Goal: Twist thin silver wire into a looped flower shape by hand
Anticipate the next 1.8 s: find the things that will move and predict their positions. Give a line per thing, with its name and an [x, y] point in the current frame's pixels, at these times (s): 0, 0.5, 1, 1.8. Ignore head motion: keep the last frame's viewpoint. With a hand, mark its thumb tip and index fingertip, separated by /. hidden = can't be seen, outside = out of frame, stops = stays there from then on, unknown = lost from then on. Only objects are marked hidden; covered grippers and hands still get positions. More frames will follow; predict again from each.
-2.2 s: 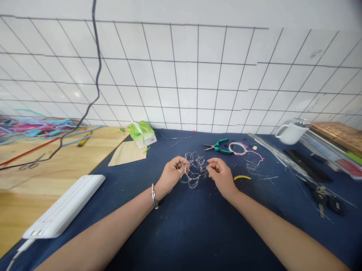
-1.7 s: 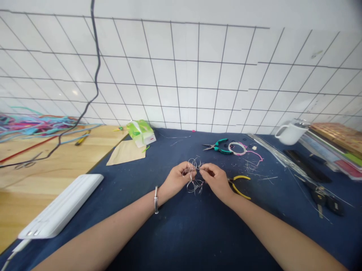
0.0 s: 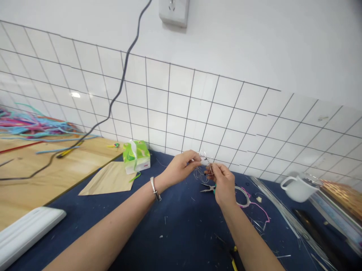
looped silver wire flower: [204, 170] [205, 159] [200, 162] [200, 169]
right hand: [215, 165]/[211, 166] [216, 166]/[214, 164] [214, 171]/[209, 169] [208, 175]/[205, 164]

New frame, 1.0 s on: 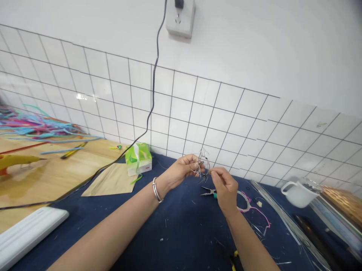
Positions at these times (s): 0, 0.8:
left hand: [201, 164]/[199, 164] [203, 171]/[204, 172]

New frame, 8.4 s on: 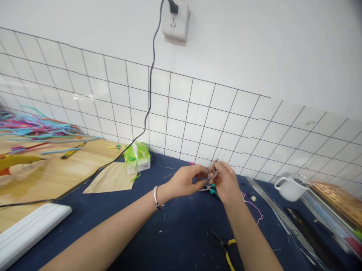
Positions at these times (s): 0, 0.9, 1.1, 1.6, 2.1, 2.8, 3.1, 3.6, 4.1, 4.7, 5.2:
looped silver wire flower: [213, 172] [203, 171] [202, 173] [194, 172] [192, 175] [201, 172] [200, 170] [200, 171] [196, 168] stops
left hand: [204, 182]/[209, 177] [202, 169]/[201, 170] [201, 170]/[200, 172] [194, 158]/[193, 160] [198, 164]/[196, 166] [200, 167]/[201, 169] [199, 166]/[197, 166] [199, 168]/[198, 167] [194, 159]/[192, 160] stops
right hand: [217, 164]/[216, 166] [207, 171]/[205, 170] [204, 174]/[204, 176] [210, 170]/[209, 170] [205, 173]/[204, 171] [210, 167]/[210, 165] [208, 168]/[206, 166] [205, 171]/[204, 173] [205, 171]/[205, 170] [208, 169]/[206, 167] [195, 179]/[194, 174]

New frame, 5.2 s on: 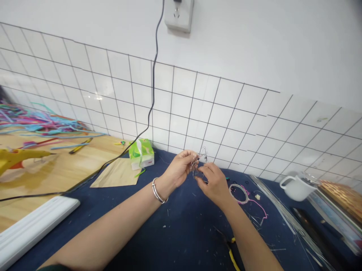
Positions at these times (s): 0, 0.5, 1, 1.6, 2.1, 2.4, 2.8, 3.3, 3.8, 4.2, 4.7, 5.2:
looped silver wire flower: [199, 163] [204, 161] [205, 162] [204, 160] [208, 163] [206, 164] [206, 162] [205, 161] [205, 161] [205, 159] [204, 156] [203, 159]
left hand: [198, 155]/[197, 156] [206, 167]/[205, 156] [202, 167]/[204, 156] [200, 161]/[200, 158] [202, 167]/[206, 164] [203, 168]/[204, 167] [202, 166]/[203, 165] [200, 167]/[202, 165] [203, 163]/[201, 161] [201, 161]/[199, 159] [200, 159]/[197, 157] [197, 161]/[195, 157]
right hand: [199, 176]/[198, 172] [202, 171]/[207, 173] [208, 168]/[207, 170] [206, 170]/[204, 171] [209, 168]/[208, 169] [209, 169]/[207, 170] [207, 170]/[206, 168] [207, 171]/[206, 171] [211, 169]/[209, 169] [212, 170]/[209, 169] [208, 170]/[204, 168] [205, 174]/[199, 172]

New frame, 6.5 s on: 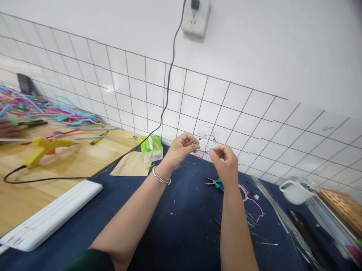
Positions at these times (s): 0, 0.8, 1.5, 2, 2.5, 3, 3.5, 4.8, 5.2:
looped silver wire flower: [205, 142] [215, 156] [215, 151] [213, 147] [207, 148] [206, 147] [203, 148] [205, 150] [206, 152]
left hand: [198, 146]/[196, 143] [215, 159]/[214, 155] [208, 157]/[213, 154] [210, 155]/[209, 146] [203, 148]/[202, 149] [202, 146]/[202, 148] [198, 143]/[195, 143] [203, 150]/[203, 151] [204, 154]/[205, 155]
right hand: [214, 154]/[214, 151] [219, 152]/[217, 148] [217, 152]/[215, 150] [226, 151]/[220, 148] [220, 153]/[214, 149] [219, 152]/[212, 148] [216, 154]/[213, 150] [206, 159]/[204, 153] [209, 158]/[206, 159]

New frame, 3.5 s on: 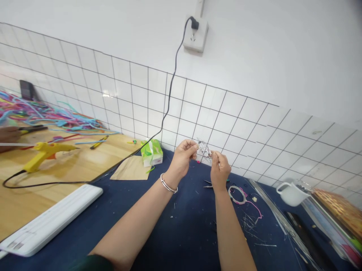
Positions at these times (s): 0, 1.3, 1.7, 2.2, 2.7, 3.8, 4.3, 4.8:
looped silver wire flower: [203, 151] [205, 152] [206, 154] [207, 154] [210, 157] [209, 158] [204, 160] [207, 157]
left hand: [198, 146]/[196, 146] [203, 151]/[203, 153] [204, 156]/[205, 157] [202, 156]/[204, 156] [206, 158]/[205, 158] [202, 159]/[204, 159] [203, 157]/[202, 160] [205, 157]/[204, 159]
right hand: [215, 156]/[212, 152] [206, 160]/[204, 155] [208, 160]/[206, 160] [210, 161]/[208, 161] [217, 157]/[214, 156] [219, 158]/[216, 159] [212, 159]/[210, 160] [213, 157]/[210, 158]

